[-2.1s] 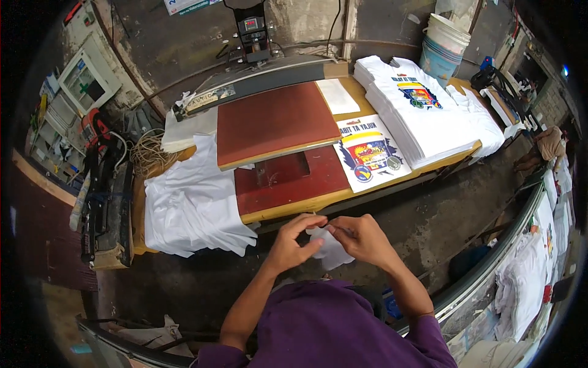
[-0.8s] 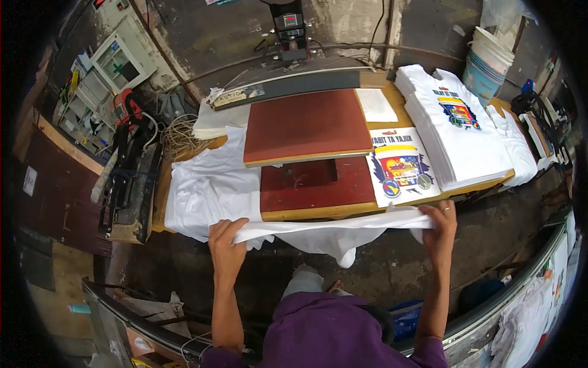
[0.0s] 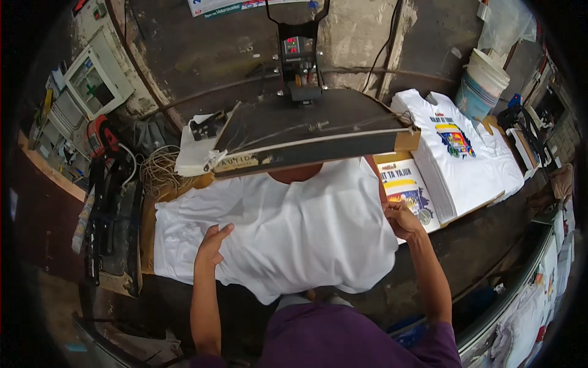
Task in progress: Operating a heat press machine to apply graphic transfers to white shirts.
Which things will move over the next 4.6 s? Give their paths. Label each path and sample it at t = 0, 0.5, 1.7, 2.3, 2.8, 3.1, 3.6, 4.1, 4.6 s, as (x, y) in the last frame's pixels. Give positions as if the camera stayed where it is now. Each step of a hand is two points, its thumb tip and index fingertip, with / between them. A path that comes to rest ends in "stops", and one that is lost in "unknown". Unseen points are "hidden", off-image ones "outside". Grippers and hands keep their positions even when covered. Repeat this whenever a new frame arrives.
plain white sleeveless shirt: (308, 230) (303, 227) (318, 223) (334, 281) (327, 277) (329, 272) (325, 228) (311, 197) (311, 198)
left hand: (230, 225)/(226, 222) (235, 234)/(240, 232) (231, 246)/(227, 227) (224, 289)/(220, 275) (227, 277)/(213, 249) (226, 283)/(203, 251) (219, 235)/(202, 202) (216, 187)/(211, 176) (217, 177)/(216, 169)
right hand: (382, 209)/(379, 208) (359, 224)/(357, 217) (407, 208)/(405, 197) (428, 241)/(427, 232) (429, 232)/(428, 209) (422, 242)/(426, 208) (424, 191)/(416, 160) (381, 131)/(379, 120) (382, 146)/(379, 138)

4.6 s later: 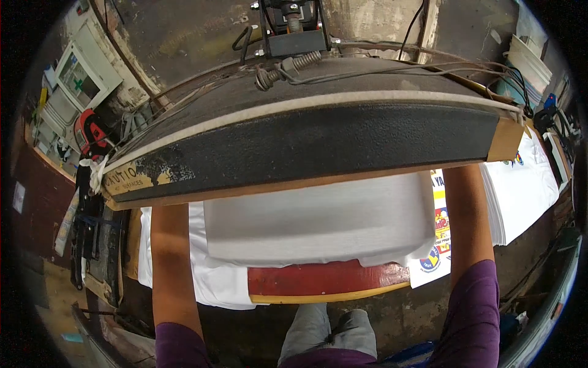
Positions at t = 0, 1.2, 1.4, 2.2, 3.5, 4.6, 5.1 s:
plain white sleeveless shirt: (317, 221) (315, 223) (320, 221) (319, 217) (305, 188) (329, 209) (324, 200)
left hand: (187, 180)/(191, 168) (202, 181)/(207, 176) (204, 192)/(203, 184) (195, 211)/(196, 188) (235, 127)/(254, 124) (202, 205)/(199, 172) (211, 279)/(207, 260)
right hand: (432, 144)/(426, 130) (434, 173)/(432, 160) (447, 178)/(445, 158) (436, 191)/(433, 158) (470, 195)/(470, 188) (435, 191)/(430, 160) (436, 275)/(437, 263)

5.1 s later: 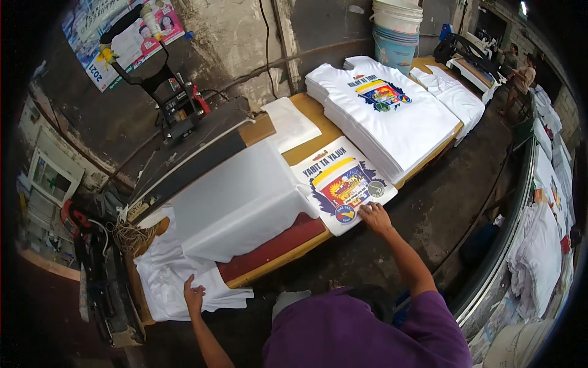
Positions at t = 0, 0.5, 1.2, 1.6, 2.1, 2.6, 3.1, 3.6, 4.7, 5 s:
printed transfer sheet: (343, 184) (342, 175) (334, 194) (337, 181) (380, 192) (344, 306) (246, 232) (231, 187) (229, 199) (225, 203)
stack of printed transfer sheets: (343, 184) (344, 177) (335, 180) (334, 193) stops
left hand: (200, 287)/(192, 275) (288, 279)/(291, 273) (302, 302)/(303, 296) (311, 292)/(312, 283) (344, 242)/(343, 225) (280, 311)/(269, 288) (194, 269)/(180, 249) (194, 217)/(186, 205) (234, 228)/(226, 218) (222, 238)/(214, 226)
right hand: (364, 220)/(359, 211) (366, 197)/(365, 194) (344, 213)/(343, 209) (363, 175)/(363, 175) (412, 220)/(411, 209) (431, 276)/(440, 246) (318, 216)/(314, 197) (279, 185)/(279, 173) (196, 164)/(198, 157) (220, 188)/(223, 167)

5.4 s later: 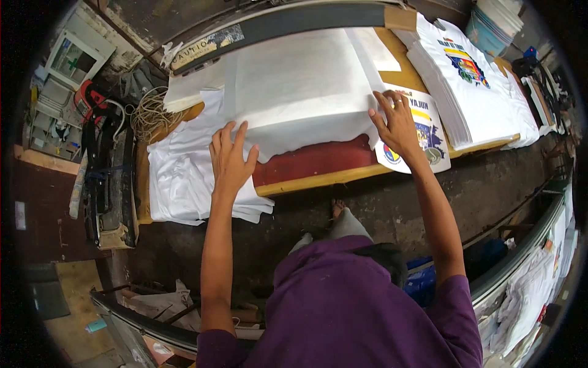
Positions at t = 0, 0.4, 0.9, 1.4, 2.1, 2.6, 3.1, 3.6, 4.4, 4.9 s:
stack of printed transfer sheets: (421, 132) (421, 132) (421, 132) (421, 132) (421, 132) (421, 132) (421, 132) (421, 132) (409, 129) (404, 135)
black heat press lid with handle: (285, 22) (285, 22) (285, 22) (285, 22) (285, 22) (285, 34) (305, 58) (300, 64) (297, 63) (281, 69)
left hand: (255, 149)/(246, 125) (256, 142)/(245, 119) (253, 150)/(242, 126) (255, 151)/(244, 125) (252, 159)/(237, 136) (232, 193)/(229, 180) (258, 17)/(263, 2) (299, 44)/(307, 32) (296, 37)/(293, 42) (279, 50)/(277, 50)
right hand: (372, 112)/(378, 94) (367, 112)/(374, 93) (367, 118)/(374, 97) (365, 121)/(370, 99) outside unknown

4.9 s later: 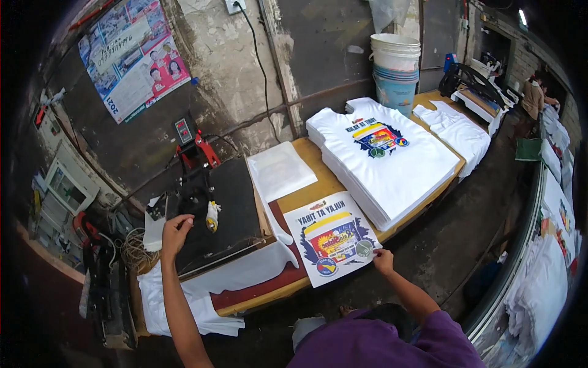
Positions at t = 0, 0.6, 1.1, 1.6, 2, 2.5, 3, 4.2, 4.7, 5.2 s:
stack of printed transfer sheets: (333, 237) (331, 234) (333, 234) (323, 224) stops
left hand: (190, 220)/(191, 218) (184, 221)/(186, 221) (182, 222)/(185, 221) (180, 221)/(183, 222) (179, 221)/(182, 224) (178, 220)/(181, 226) (178, 220)/(182, 225) (185, 218)/(187, 223) stops
right hand: (375, 256)/(373, 251) (368, 257)/(367, 250) (372, 256)/(369, 250) (362, 244)/(361, 241) (381, 201)/(380, 197) (377, 199)/(381, 186) stops

